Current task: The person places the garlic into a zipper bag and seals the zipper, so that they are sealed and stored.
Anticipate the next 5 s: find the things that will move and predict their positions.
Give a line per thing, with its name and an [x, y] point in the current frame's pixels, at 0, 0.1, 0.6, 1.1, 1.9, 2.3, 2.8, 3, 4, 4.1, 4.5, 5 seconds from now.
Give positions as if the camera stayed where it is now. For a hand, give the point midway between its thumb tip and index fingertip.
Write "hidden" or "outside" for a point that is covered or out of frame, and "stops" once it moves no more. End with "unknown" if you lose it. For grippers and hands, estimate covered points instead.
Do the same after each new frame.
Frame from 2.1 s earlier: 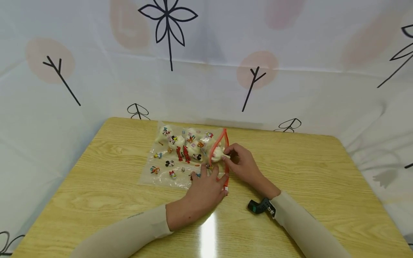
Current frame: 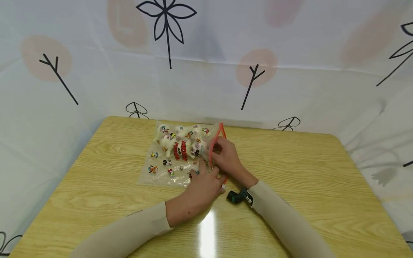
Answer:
left hand: [232, 184] [232, 184] [231, 183] [230, 184] [230, 181] [230, 181] [229, 180] [230, 180] [219, 196] stops
right hand: [212, 150] [211, 149] [212, 150] [217, 153] [230, 161] [236, 171] [237, 180] [236, 182] [233, 187] [232, 187] [229, 188] [230, 191]

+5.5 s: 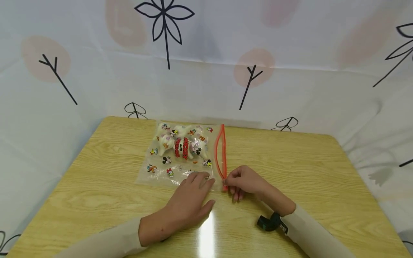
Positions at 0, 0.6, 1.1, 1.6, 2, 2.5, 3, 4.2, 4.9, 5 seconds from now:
left hand: [221, 193] [231, 203] [227, 191] stops
right hand: [231, 188] [233, 188] [232, 188] [230, 189] [230, 191] [229, 186] [228, 178] [226, 151] [226, 136] [226, 134]

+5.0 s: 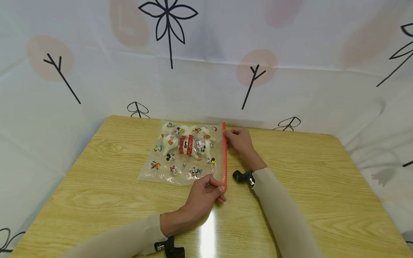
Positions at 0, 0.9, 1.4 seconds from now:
left hand: [230, 189] [231, 194] [232, 203]

